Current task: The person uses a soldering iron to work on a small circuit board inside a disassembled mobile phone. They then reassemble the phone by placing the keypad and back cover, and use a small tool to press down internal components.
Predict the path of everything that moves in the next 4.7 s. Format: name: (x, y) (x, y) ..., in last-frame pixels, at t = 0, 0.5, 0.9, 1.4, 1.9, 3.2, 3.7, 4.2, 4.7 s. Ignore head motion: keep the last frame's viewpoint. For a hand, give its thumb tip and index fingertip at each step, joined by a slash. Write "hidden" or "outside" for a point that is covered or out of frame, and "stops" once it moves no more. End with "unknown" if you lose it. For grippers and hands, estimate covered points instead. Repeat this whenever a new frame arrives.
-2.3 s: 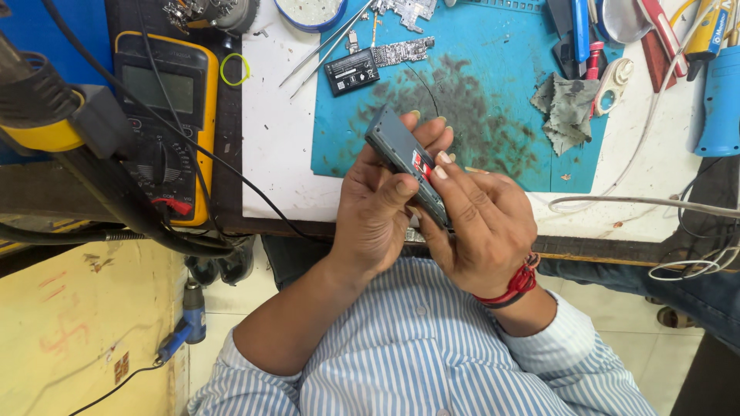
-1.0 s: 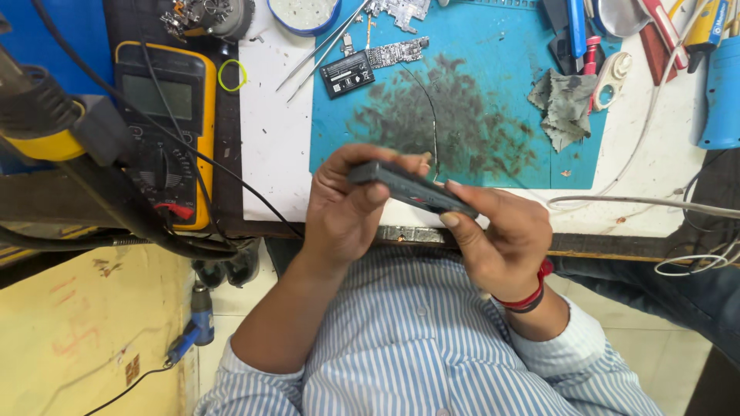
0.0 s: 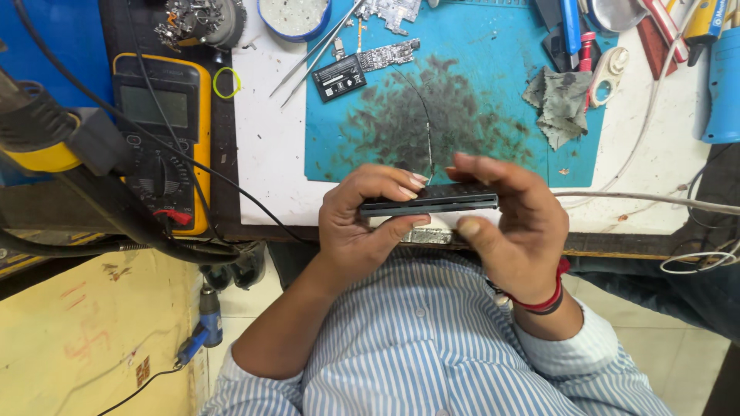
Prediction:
dark grey keypad phone: (428, 203) (451, 201) (434, 222) (458, 246) (429, 211) (332, 145) (351, 146) (359, 150) (368, 148)
metal tweezers: (319, 51) (319, 51) (319, 51) (319, 51) (319, 51) (516, 99) (544, 219) (454, 254) (460, 259)
left hand: (423, 220)/(407, 199) (430, 219)/(429, 195) (427, 235)/(428, 204) (439, 257)/(456, 218) (432, 213)/(440, 136) (327, 171)/(265, 130) (344, 174)/(277, 137) (347, 176)/(287, 138) (358, 171)/(297, 138)
right hand: (463, 218)/(487, 174) (474, 202)/(478, 174) (470, 226)/(477, 203) (493, 243)/(480, 222) (495, 178)/(489, 131) (525, 81)/(528, 99) (494, 201)/(515, 174) (405, 230)/(420, 213) (400, 229)/(433, 207)

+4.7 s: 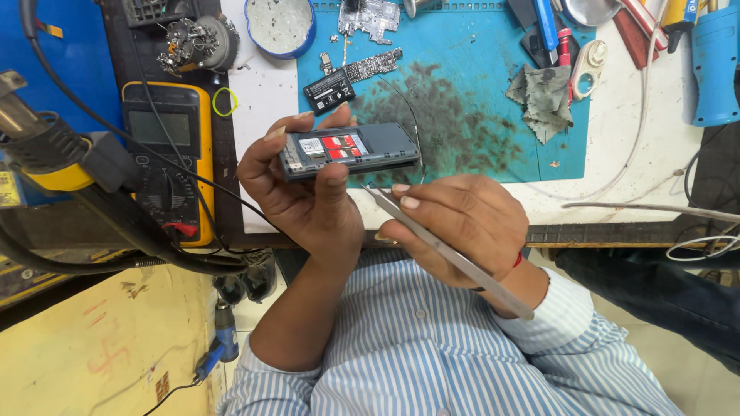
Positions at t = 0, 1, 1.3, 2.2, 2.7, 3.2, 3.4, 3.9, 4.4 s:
dark grey keypad phone: (349, 150) (359, 154) (352, 154) (379, 162) (385, 158) (381, 158) (377, 156) stops
metal tweezers: (449, 252) (445, 245) (435, 236) (439, 161) (459, 156) (447, 165) (443, 166) (450, 170) (450, 179)
left hand: (340, 172)/(284, 146) (359, 182)/(298, 153) (347, 179)/(290, 149) (349, 189)/(319, 128) (357, 196)/(320, 118) (357, 190)/(318, 111) (351, 191)/(315, 111) stops
right hand: (385, 225)/(412, 201) (389, 207)/(411, 191) (412, 210)/(403, 178) (409, 193)/(408, 135) (419, 195)/(419, 148) (414, 195)/(414, 152) (409, 197)/(408, 154) (410, 196)/(412, 157) (403, 197)/(404, 161)

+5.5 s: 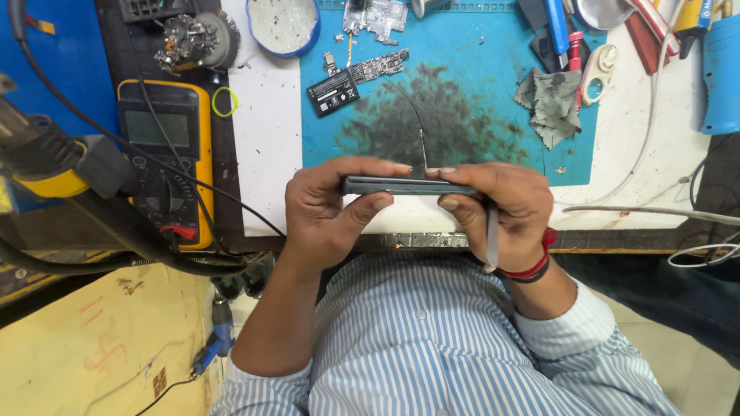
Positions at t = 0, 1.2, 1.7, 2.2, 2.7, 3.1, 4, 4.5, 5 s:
dark grey keypad phone: (412, 186) (464, 189) (429, 217) (290, 187) (299, 198) (371, 200) (423, 138) (423, 129) (415, 150)
black phone battery: (333, 92) (333, 92) (333, 92) (333, 92) (365, 125) (374, 182) hidden hidden hidden
metal tweezers: (491, 235) (497, 229) (466, 245) (447, 240) (428, 235) (413, 230) (487, 169) (481, 145) (478, 160)
left hand: (384, 195)/(384, 169) (433, 196)/(440, 168) (418, 221)/(427, 183) (270, 169)/(284, 134) (208, 190)/(296, 134) (309, 164)/(382, 144) (420, 157)/(426, 127) (420, 150)/(427, 118) (424, 152)/(398, 105)
right hand: (440, 195)/(446, 170) (489, 203)/(490, 164) (447, 230)/(444, 208) (377, 156)/(360, 139) (381, 143)/(361, 124) (398, 212)/(376, 199) (448, 167)/(441, 140) (447, 154)/(435, 140) (443, 170)/(435, 157)

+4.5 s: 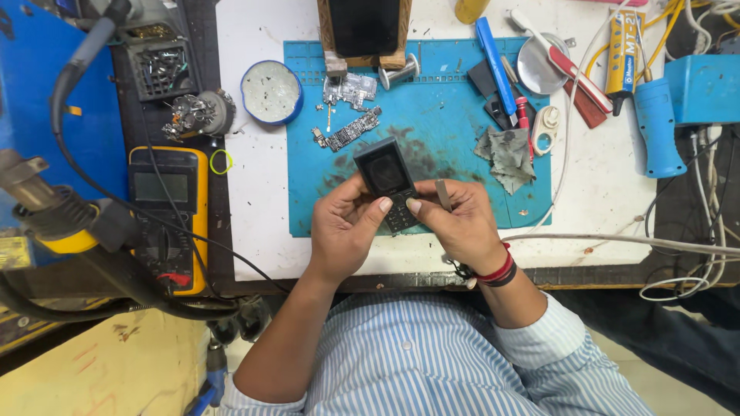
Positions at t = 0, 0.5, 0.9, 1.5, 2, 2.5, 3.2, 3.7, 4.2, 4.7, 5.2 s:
dark grey keypad phone: (391, 185) (384, 203) (388, 211) (384, 211) (399, 189) stops
metal tweezers: (444, 196) (447, 207) (448, 214) (443, 213) (471, 194) (470, 194) (464, 192) (464, 192) (462, 192) (461, 194) (447, 200)
left hand: (387, 203)/(392, 177) (390, 206)/(365, 167) (354, 184)/(363, 178) (367, 189)/(367, 178) (382, 206)/(355, 148) (382, 203)/(362, 147) (379, 200)/(366, 146) (380, 201)/(366, 146) (380, 201)/(366, 146) (381, 202)/(366, 149) (379, 198)/(371, 152)
right hand: (414, 205)/(404, 192) (412, 218)/(406, 207) (412, 226)/(406, 213) (412, 225)/(406, 214) (428, 208)/(417, 191) (425, 205)/(414, 188) (423, 206)/(413, 187) (422, 206)/(413, 187) (421, 205)/(411, 187) (420, 206)/(410, 189) (412, 208)/(404, 185)

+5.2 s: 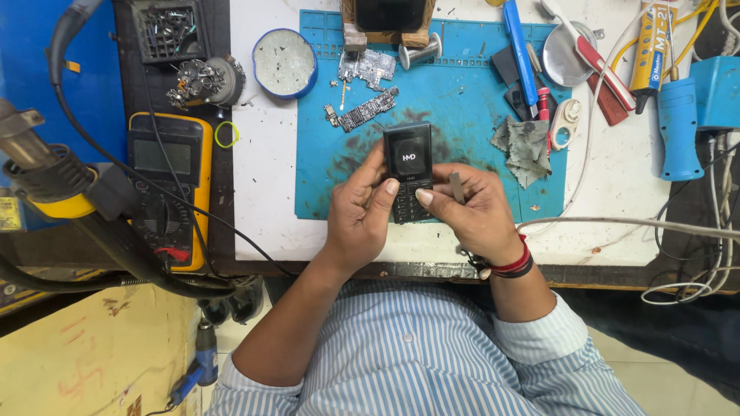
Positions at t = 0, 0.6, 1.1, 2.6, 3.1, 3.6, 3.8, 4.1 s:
dark grey keypad phone: (409, 172) (413, 167) (402, 168) (437, 182) (429, 187) stops
metal tweezers: (458, 191) (464, 176) (478, 137) (476, 119) stops
small red screwdriver: (545, 105) (545, 105) (545, 105) (545, 105) (536, 105) (559, 112) (599, 110) (518, 118)
left hand: (393, 182)/(388, 134) (414, 196)/(392, 135) (404, 188)/(396, 143) (329, 192)/(335, 182) (372, 202)/(369, 163) (388, 207)/(376, 158) (402, 212)/(380, 150) (408, 213)/(386, 147)
right hand: (425, 196)/(418, 171) (433, 187)/(421, 178) (454, 165)/(485, 122) (445, 199)/(448, 184) (540, 120)/(550, 106) (560, 122)/(569, 112) (594, 120)/(615, 107) (530, 119)/(575, 93)

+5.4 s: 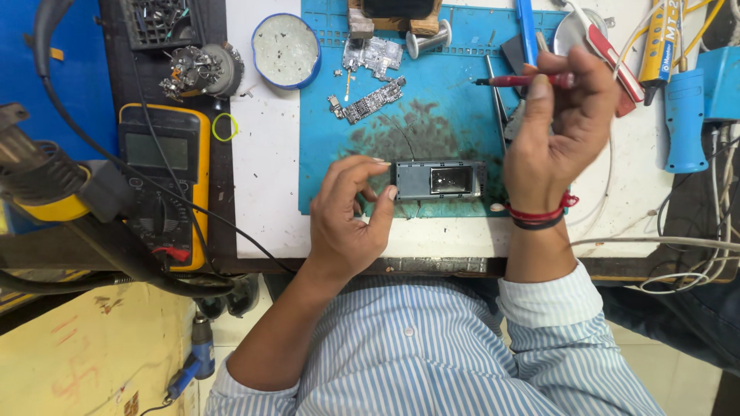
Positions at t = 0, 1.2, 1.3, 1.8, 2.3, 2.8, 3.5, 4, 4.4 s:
dark grey keypad phone: (439, 180) (443, 186) (443, 186) (439, 186) (434, 191) (428, 190) (439, 191) (449, 188) (405, 153)
black phone battery: (451, 180) (453, 187) (453, 187) hidden hidden hidden hidden (466, 191) (428, 150)
small red screwdriver: (526, 81) (450, 205) (459, 184) (423, 168) (410, 175) (403, 176) (431, 153) (573, 141) (615, 146)
left hand: (392, 192)/(382, 168) (411, 204)/(405, 183) (424, 213)/(395, 157) (422, 213)/(382, 136) (422, 213)/(377, 138) (418, 213)/(376, 137) (419, 213)/(381, 140) (427, 213)/(405, 144) (390, 187)/(356, 137)
right hand: (539, 80)/(569, 56) (462, 208)/(481, 189) (479, 190)/(492, 165) (441, 162)/(434, 142) (411, 173)/(446, 159) (410, 172)/(443, 163) (417, 151)/(437, 140) (561, 137)/(602, 118) (598, 144)/(659, 136)

